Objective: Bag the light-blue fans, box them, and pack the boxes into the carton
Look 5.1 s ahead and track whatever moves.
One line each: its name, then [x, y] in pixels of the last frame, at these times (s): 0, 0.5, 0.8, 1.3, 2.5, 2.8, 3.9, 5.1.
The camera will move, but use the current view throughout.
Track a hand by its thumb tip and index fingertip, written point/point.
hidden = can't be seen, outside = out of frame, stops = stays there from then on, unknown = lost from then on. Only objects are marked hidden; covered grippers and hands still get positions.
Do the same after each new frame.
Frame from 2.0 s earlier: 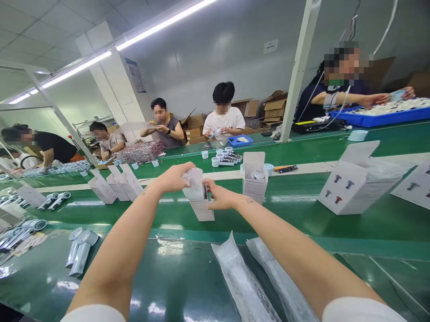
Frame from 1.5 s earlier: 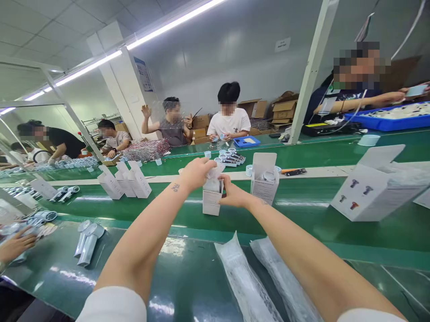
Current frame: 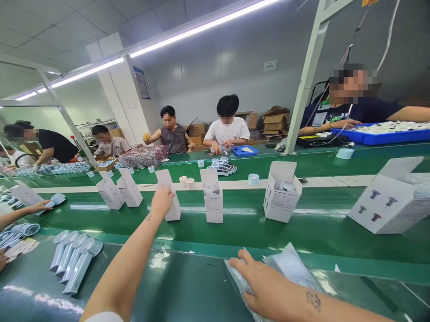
white product box: [171, 200] [169, 205] [169, 205] [176, 207] [181, 200] [182, 200] [186, 192] [186, 192]
white product box: [130, 190] [130, 190] [130, 190] [130, 190] [130, 190] [130, 190] [143, 189] [153, 197]
bubble-wrapped fan: [247, 286] [187, 240] [137, 194] [172, 189] [183, 188] [183, 185] [189, 190] [189, 190]
bubble-wrapped fan: [296, 268] [296, 268] [296, 268] [296, 268] hidden hidden hidden [178, 220]
left hand: [172, 192]/[172, 196] [196, 268]/[177, 234] [129, 190]/[126, 189] [168, 183]/[173, 179] [180, 187]/[186, 189] [179, 191]/[179, 185] [146, 187]/[145, 184] [189, 254]/[176, 227]
right hand: [255, 300]/[233, 271] [194, 214]/[197, 205] [173, 205]/[172, 193] [178, 208]/[178, 190] [184, 193]/[189, 187] [185, 190]/[191, 187] [188, 191]/[188, 179] [173, 219]/[177, 204]

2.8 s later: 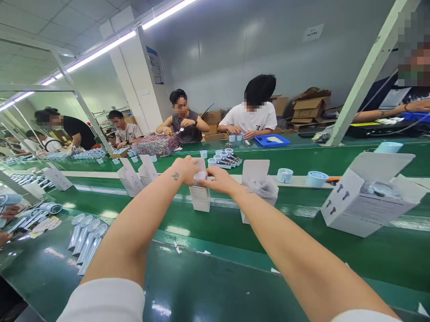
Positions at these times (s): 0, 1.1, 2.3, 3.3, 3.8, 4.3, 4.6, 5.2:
white product box: [200, 195] [206, 187] stops
white product box: [148, 172] [155, 178] [166, 189] [177, 189] [187, 188] stops
bubble-wrapped fan: [201, 177] [209, 184] stops
bubble-wrapped fan: hidden hidden [193, 222] [174, 172] [184, 181] stops
light-blue handheld fan: [92, 248] [92, 248] [92, 248] [92, 248] [92, 248] [96, 260] outside outside
left hand: [194, 183]/[194, 176] [158, 176]/[156, 173] [208, 262]/[192, 226] [173, 166]/[178, 162] [108, 211]/[105, 220] [105, 271]/[96, 269] outside outside
right hand: [201, 182]/[208, 179] [204, 184]/[205, 170] [188, 216]/[193, 199] [175, 187]/[180, 172] [177, 189]/[180, 171] [138, 276]/[145, 273] outside outside

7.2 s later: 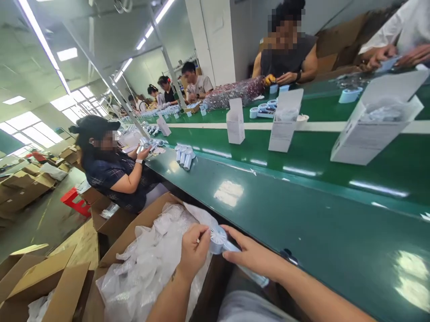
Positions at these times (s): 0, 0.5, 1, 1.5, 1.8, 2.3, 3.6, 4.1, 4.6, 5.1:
light-blue handheld fan: [235, 253] [240, 266] [241, 274] [243, 265] [242, 261] [238, 259] hidden hidden hidden hidden
light-blue handheld fan: hidden hidden hidden hidden hidden hidden [191, 159] [191, 159] [191, 159] [197, 166]
clear bubble-wrap bag: [202, 219] [206, 219] [220, 228] [216, 228] [211, 228] [214, 226] hidden hidden hidden hidden
clear bubble-wrap bag: hidden hidden hidden hidden hidden hidden hidden [200, 232] [189, 223] [184, 218]
left hand: [209, 233]/[214, 235] [219, 251]/[229, 242] [209, 227]/[204, 219] [211, 235]/[206, 228] [210, 241]/[215, 239] [214, 268]/[224, 265] unknown
right hand: [226, 256]/[216, 230] [225, 255]/[224, 234] [246, 278]/[225, 229] [236, 265]/[222, 235] [236, 255]/[225, 236] [231, 246]/[228, 237] unknown

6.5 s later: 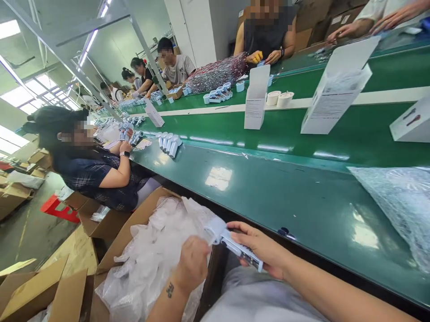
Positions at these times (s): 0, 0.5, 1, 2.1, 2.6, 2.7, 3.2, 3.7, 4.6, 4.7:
light-blue handheld fan: [233, 244] [232, 251] [229, 259] [224, 247] hidden hidden hidden hidden hidden hidden
light-blue handheld fan: [175, 147] [175, 147] [175, 147] [175, 147] [175, 147] [175, 147] [191, 161] [204, 252] [202, 268] [209, 269]
clear bubble-wrap bag: [203, 220] [207, 232] [210, 236] [219, 245] hidden hidden hidden hidden hidden hidden
clear bubble-wrap bag: hidden hidden hidden hidden hidden hidden hidden [135, 288] [178, 252] [183, 249]
left hand: [206, 253]/[214, 255] [212, 237]/[210, 239] [213, 242]/[214, 245] unknown
right hand: [227, 234]/[224, 227] [225, 238]/[223, 232] [221, 246]/[225, 250] [231, 248]/[221, 231] unknown

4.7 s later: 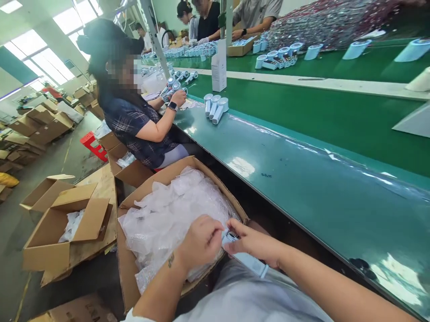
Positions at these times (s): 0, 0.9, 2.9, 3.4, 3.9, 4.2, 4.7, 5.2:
light-blue handheld fan: [242, 254] [243, 225] hidden hidden hidden hidden hidden hidden
light-blue handheld fan: [220, 110] [220, 110] [266, 134] [248, 239] [255, 247] [265, 254] [249, 260] [237, 276]
clear bubble-wrap bag: [216, 224] [230, 196] hidden hidden hidden hidden hidden hidden
clear bubble-wrap bag: hidden hidden hidden hidden [168, 214] [147, 202] [162, 233] [168, 227]
left hand: [213, 230]/[219, 232] [224, 222]/[227, 222] [261, 144]/[264, 148] [168, 229]/[166, 227] [175, 207]/[176, 211] [161, 205]/[159, 203] [163, 234]/[166, 227] [173, 228]/[175, 229]
right hand: [228, 250]/[228, 236] [239, 217]/[246, 214] unknown

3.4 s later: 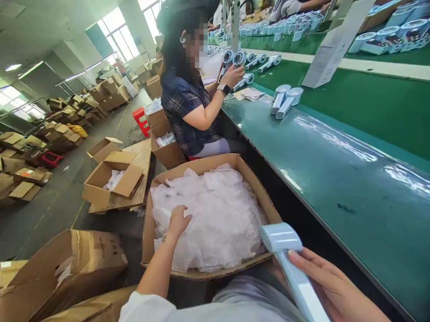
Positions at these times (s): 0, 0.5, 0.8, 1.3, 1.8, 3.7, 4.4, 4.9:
light-blue handheld fan: [293, 267] [302, 281] [314, 294] [291, 290] [270, 299] hidden hidden hidden
light-blue handheld fan: [289, 102] [289, 102] [289, 102] [289, 102] [289, 102] [289, 102] [294, 93] [407, 154]
clear bubble-wrap bag: hidden [198, 201] [179, 182] [185, 214] [193, 212] hidden hidden hidden
left hand: [192, 214]/[192, 211] [208, 197]/[206, 201] [191, 189]/[190, 187] [185, 216]/[189, 211] [198, 215]/[199, 217] outside [312, 101]/[310, 100] [403, 171]/[408, 181]
right hand: [284, 253]/[279, 247] [293, 259]/[287, 254] [297, 267]/[297, 263] [276, 265]/[272, 262] [262, 288]/[246, 260] unknown

